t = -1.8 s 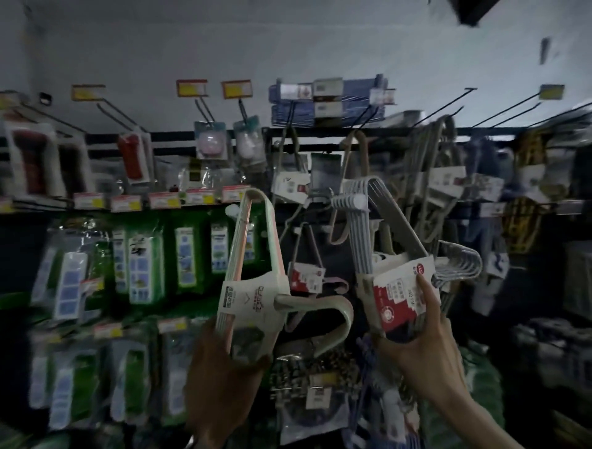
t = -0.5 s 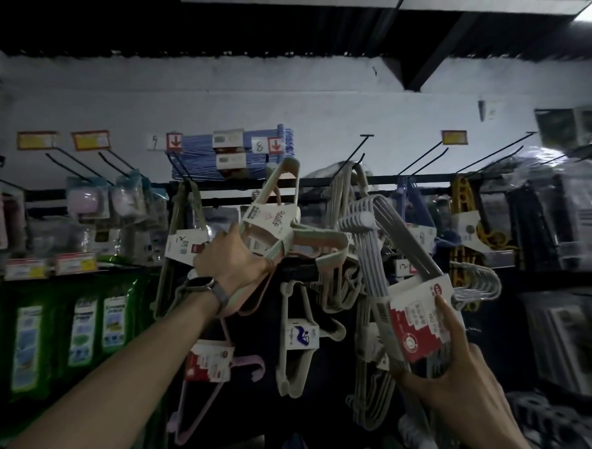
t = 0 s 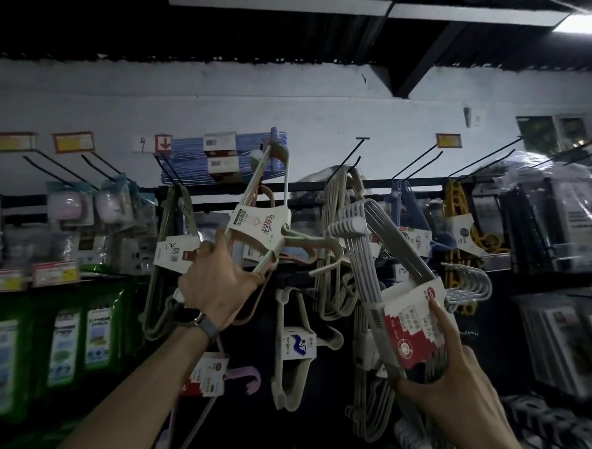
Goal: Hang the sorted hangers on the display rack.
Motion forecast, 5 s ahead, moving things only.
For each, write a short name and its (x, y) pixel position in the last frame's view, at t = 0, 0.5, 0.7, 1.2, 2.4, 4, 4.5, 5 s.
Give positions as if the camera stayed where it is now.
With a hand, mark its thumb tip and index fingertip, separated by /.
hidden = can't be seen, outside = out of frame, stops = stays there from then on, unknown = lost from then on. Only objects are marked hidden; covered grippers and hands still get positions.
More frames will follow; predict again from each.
pastel plastic hanger bundle with white label: (258, 227) (260, 235) (268, 244) (262, 250) (251, 255) stops
grey hanger bundle with red and white label: (412, 324) (417, 330) (413, 329) (395, 323) (306, 352) (196, 403) (198, 381) (197, 383)
left hand: (273, 269)/(228, 238) (278, 277)/(234, 240) (283, 290)/(249, 235) (270, 287)/(248, 240) (259, 330)/(276, 334) (174, 405)/(178, 378) (181, 376)/(176, 364) (175, 431)/(178, 421)
right hand: (387, 380)/(433, 296) (394, 389)/(441, 302) (389, 387)/(437, 301) (372, 378)/(420, 296) (272, 419)/(326, 322) (201, 447)/(236, 379) (181, 426)/(212, 364) (193, 434)/(204, 419)

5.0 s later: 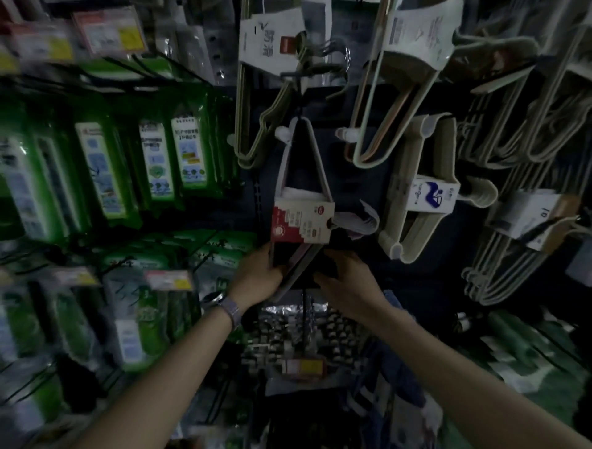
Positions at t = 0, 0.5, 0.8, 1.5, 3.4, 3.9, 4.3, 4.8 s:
left hand: (287, 263)/(287, 254) outside outside outside outside outside outside outside
right hand: (311, 270)/(316, 257) outside outside outside outside outside outside outside

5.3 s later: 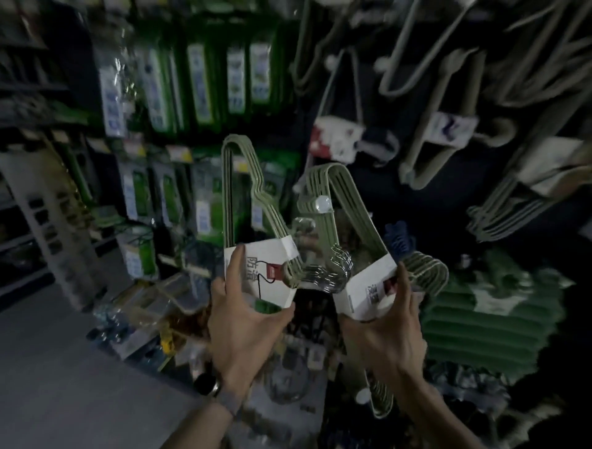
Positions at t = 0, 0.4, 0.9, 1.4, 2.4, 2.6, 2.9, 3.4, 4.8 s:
green hanger bundle with metal hooks: (262, 271) (391, 172) (488, 99) (432, 140) outside outside outside outside outside
thick green hanger bundle with green hooks: (368, 289) (529, 215) outside outside outside outside outside outside outside
left hand: (299, 303)/(242, 245) (450, 215)/(391, 127) (541, 146)/(510, 38) (467, 178)/(437, 95) (445, 8)/outside outside outside (297, 20)/outside (239, 12)/outside
right hand: (337, 316)/(401, 259) (479, 241)/outside outside (554, 233)/outside (560, 63)/outside (525, 57)/outside (468, 24)/outside (402, 13)/outside outside

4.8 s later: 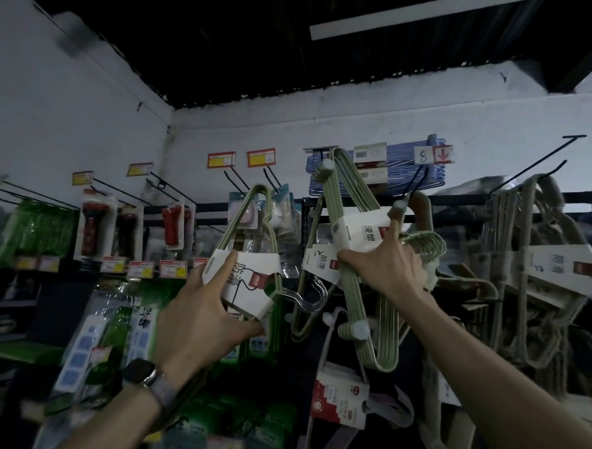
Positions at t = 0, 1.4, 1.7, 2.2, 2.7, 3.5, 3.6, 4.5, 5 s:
green hanger bundle with metal hooks: (242, 280) (274, 309) (259, 299) (232, 298) (284, 294) (316, 233) (316, 235) (324, 259) (324, 258)
thick green hanger bundle with green hooks: (364, 233) (341, 243) (329, 239) (322, 256) (325, 266) (319, 284) (319, 284) hidden hidden
left hand: (269, 323)/(235, 240) (286, 351)/(254, 271) (275, 342)/(242, 261) (252, 340)/(223, 261) (300, 335)/(276, 255) (336, 262)/(305, 206) (334, 267)/(304, 208) (342, 282)/(315, 237) (335, 298)/(311, 249)
right hand: (341, 252)/(398, 220) (336, 248)/(344, 245) (323, 244)/(332, 244) (316, 260)/(328, 258) (329, 265)/(335, 274) (333, 208)/(346, 228) (333, 209)/(345, 230) (336, 240)/(344, 243) (341, 252)/(347, 250)

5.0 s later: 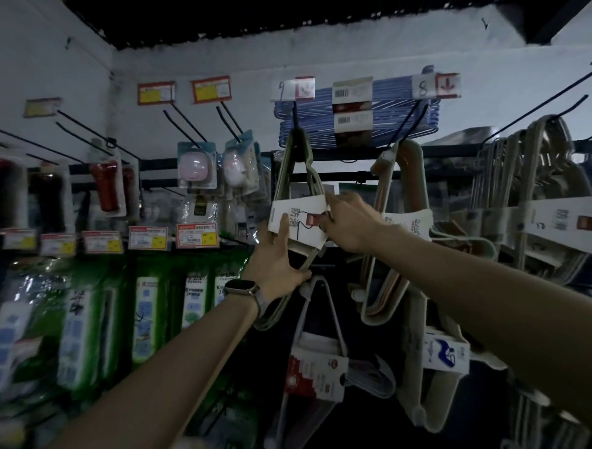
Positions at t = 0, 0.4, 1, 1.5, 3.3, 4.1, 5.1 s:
left hand: (313, 269)/(282, 211) (312, 342)/(300, 329) outside unknown
right hand: (320, 214)/(326, 211) (353, 292)/(359, 298) outside unknown

